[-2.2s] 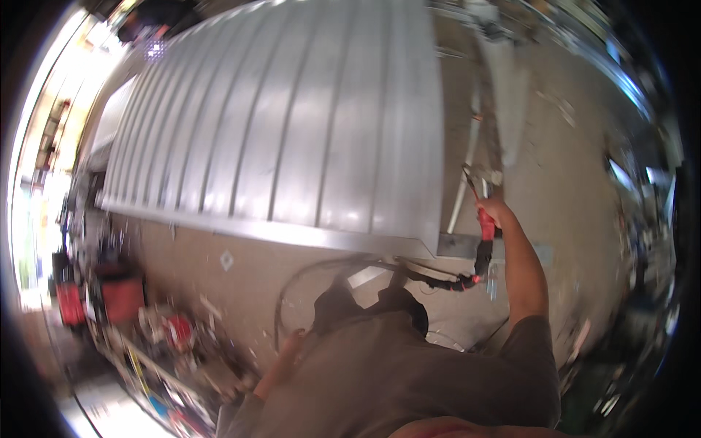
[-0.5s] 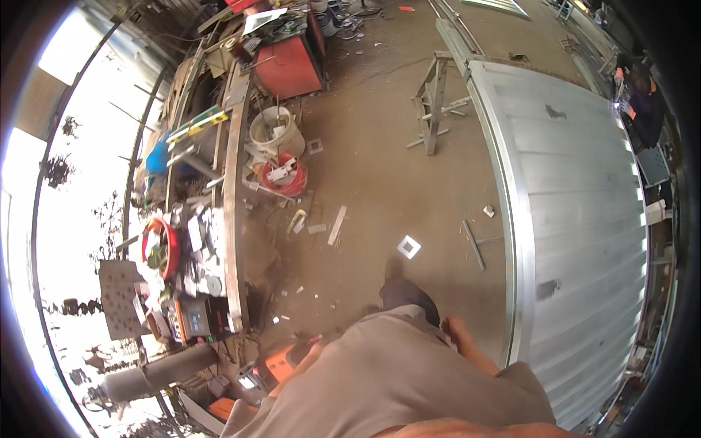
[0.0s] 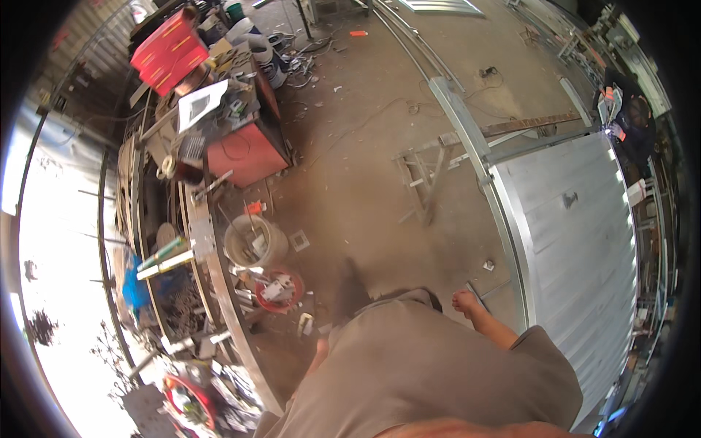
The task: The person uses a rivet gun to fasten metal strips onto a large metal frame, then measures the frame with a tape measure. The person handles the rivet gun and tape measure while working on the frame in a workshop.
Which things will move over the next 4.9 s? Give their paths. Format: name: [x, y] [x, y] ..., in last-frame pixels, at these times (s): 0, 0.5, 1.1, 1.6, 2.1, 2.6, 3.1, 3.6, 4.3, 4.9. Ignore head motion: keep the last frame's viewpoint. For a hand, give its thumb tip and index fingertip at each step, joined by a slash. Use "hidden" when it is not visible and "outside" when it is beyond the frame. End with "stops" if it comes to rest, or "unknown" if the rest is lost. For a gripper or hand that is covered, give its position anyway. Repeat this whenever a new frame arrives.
long silver square metal tube: [399, 42] [399, 42] [399, 42] [399, 42] [401, 42] [421, 9] [425, 6] [426, 17] [442, 74] [536, 197]
left hand: [332, 338]/[332, 336] [295, 188]/[295, 189] [335, 65]/[335, 70] [380, 29]/[378, 30] [391, 28]/[392, 27] [398, 18]/[396, 17] [397, 4]/[401, 5] [411, 21]/[417, 23] [409, 69]/[413, 70] [462, 126]/[467, 122]
right hand: [452, 292]/[452, 294] [399, 151]/[399, 156] [418, 71]/[420, 77] [423, 57]/[426, 62] [418, 77]/[422, 78] [437, 39]/[441, 39] [450, 3]/[458, 3] [424, 11]/[428, 18] [459, 124]/[461, 142] [527, 254]/[526, 262]

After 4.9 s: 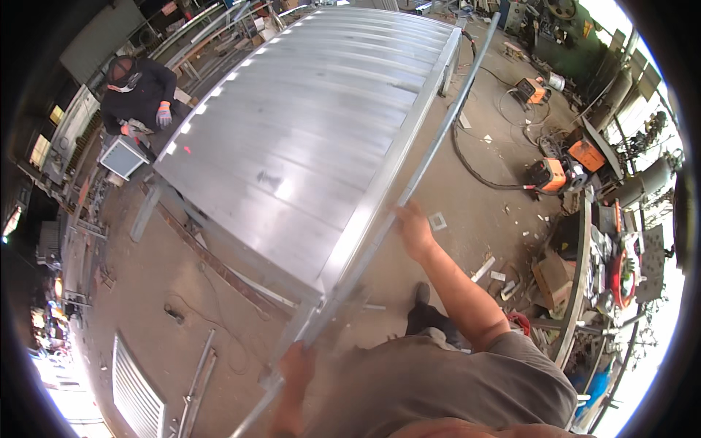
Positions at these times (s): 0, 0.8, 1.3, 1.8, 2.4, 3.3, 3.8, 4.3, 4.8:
long silver square metal tube: [370, 254] [321, 84] [304, 81] [285, 93] [310, 76] [417, 40] stops
left hand: [315, 351]/[302, 347] [291, 158]/[283, 169] [276, 145]/[268, 155] [262, 148]/[255, 148] [249, 155]/[243, 155] [419, 158]/[414, 147] [474, 229]/[469, 225] [476, 252]/[471, 246] [440, 308]/[431, 297]
right hand: [396, 212]/[396, 204] [461, 192]/[462, 192] [459, 169]/[461, 172] [463, 174]/[465, 177] [450, 209]/[448, 208] [508, 276]/[503, 279] [470, 298]/[464, 304] [437, 392]/[430, 392] outside

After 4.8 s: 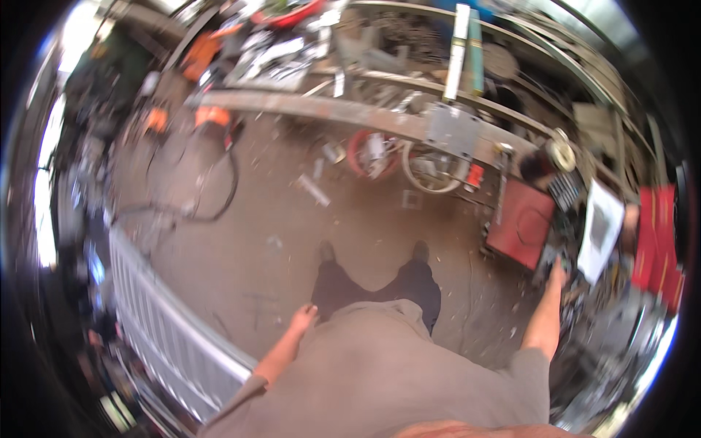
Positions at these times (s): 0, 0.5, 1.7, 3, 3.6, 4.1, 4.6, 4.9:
long silver square metal tube: [127, 330] [127, 330] [127, 330] [127, 330] [159, 338] stops
green tape measure: [524, 271] [485, 265] [175, 345] [90, 244] [116, 204] [112, 214] stops
left hand: [316, 306]/[312, 305] [343, 292]/[342, 283] [192, 337]/[197, 336] [116, 321]/[117, 319] [136, 316]/[137, 326] stops
right hand: [557, 254]/[567, 269] [495, 264]/[496, 256] [203, 336]/[197, 331] [117, 205]/[121, 203] [118, 204]/[121, 201] [114, 213]/[116, 212] [113, 214]/[116, 213] [111, 218]/[114, 214]

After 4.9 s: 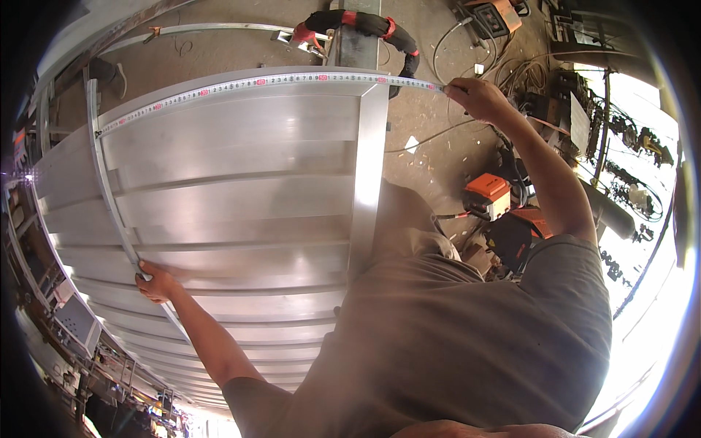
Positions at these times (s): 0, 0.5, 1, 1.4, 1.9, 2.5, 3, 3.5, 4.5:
long silver square metal tube: [131, 254] [132, 256] [133, 256] [151, 274] [153, 276] [197, 317] stops
green tape measure: [456, 94] [458, 95] [459, 96] [467, 99] [476, 108] [351, 256] [370, 374] [403, 376] [377, 393]
left hand: [140, 262]/[136, 275] [140, 262]/[137, 275] [140, 262]/[137, 276] [146, 261]/[143, 274] [149, 257]/[142, 272] [332, 306]/[317, 282] [366, 376]/[364, 370] [397, 379]/[398, 375] [369, 392]/[372, 390]
right hand: [444, 94]/[447, 90] [454, 98]/[447, 92] [448, 96]/[451, 93] [458, 95]/[461, 98] [469, 100]/[470, 105] [344, 262]/[347, 255] [376, 379]/[366, 373] [355, 388]/[348, 387] [286, 403]/[281, 400]

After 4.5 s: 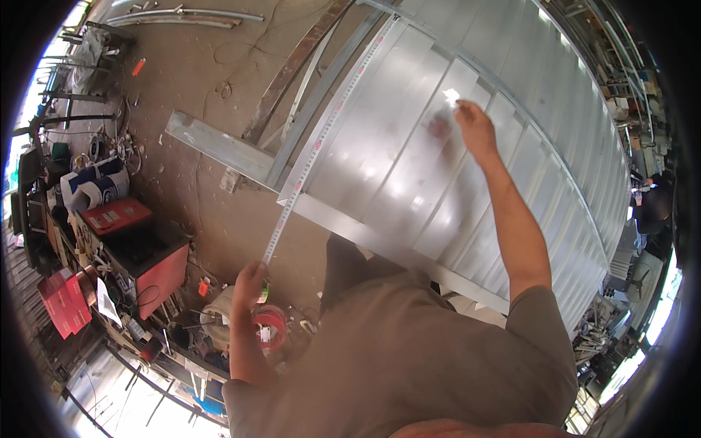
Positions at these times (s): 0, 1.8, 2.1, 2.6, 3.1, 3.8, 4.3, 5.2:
long silver square metal tube: [495, 83] [512, 91] [511, 91] [500, 75] [500, 83] [463, 44] stops
green tape measure: [261, 287] [232, 275] [235, 276] [239, 277] [249, 277] [253, 274] stops
left hand: [262, 265]/[266, 272] [240, 254]/[243, 261] [241, 255]/[243, 261] [242, 260]/[242, 266] [249, 261]/[249, 266] [255, 255]/[256, 260] stops
right hand: [457, 111]/[459, 103] [438, 49]/[443, 45] [439, 47]/[444, 44] [454, 49]/[457, 46] [460, 49]/[465, 44] [459, 43]/[467, 36] stops

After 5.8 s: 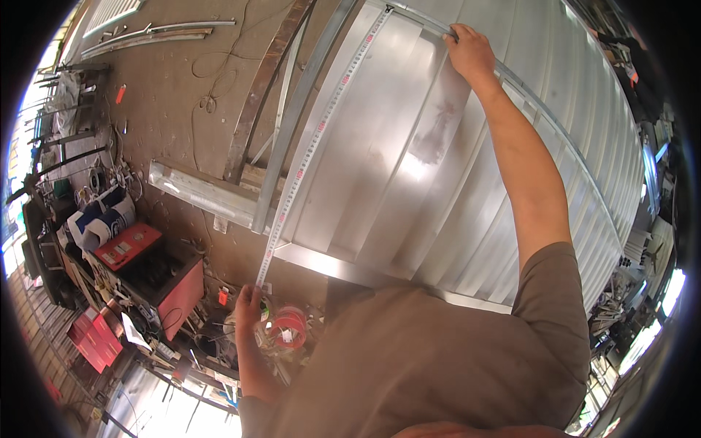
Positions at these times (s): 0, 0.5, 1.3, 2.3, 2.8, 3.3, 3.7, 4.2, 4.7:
long silver square metal tube: [504, 71] [505, 73] [489, 48] stops
green tape measure: [260, 304] [260, 307] [405, 284] [503, 374] [541, 359] [556, 342] [556, 341] [556, 338] [550, 350]
left hand: [257, 288]/[259, 294] [257, 290]/[260, 295] [413, 272]/[412, 257] [527, 348]/[529, 339] [553, 319]/[562, 311] [554, 312]/[562, 304] [554, 312]/[560, 300] stops
right hand: [448, 35]/[453, 25] [447, 36]/[452, 28] [412, 287]/[412, 262] [512, 369]/[507, 367] [548, 353]/[545, 353] [561, 335]/[558, 336] [562, 335]/[558, 335] [561, 333]/[558, 333] [555, 343]/[553, 342]

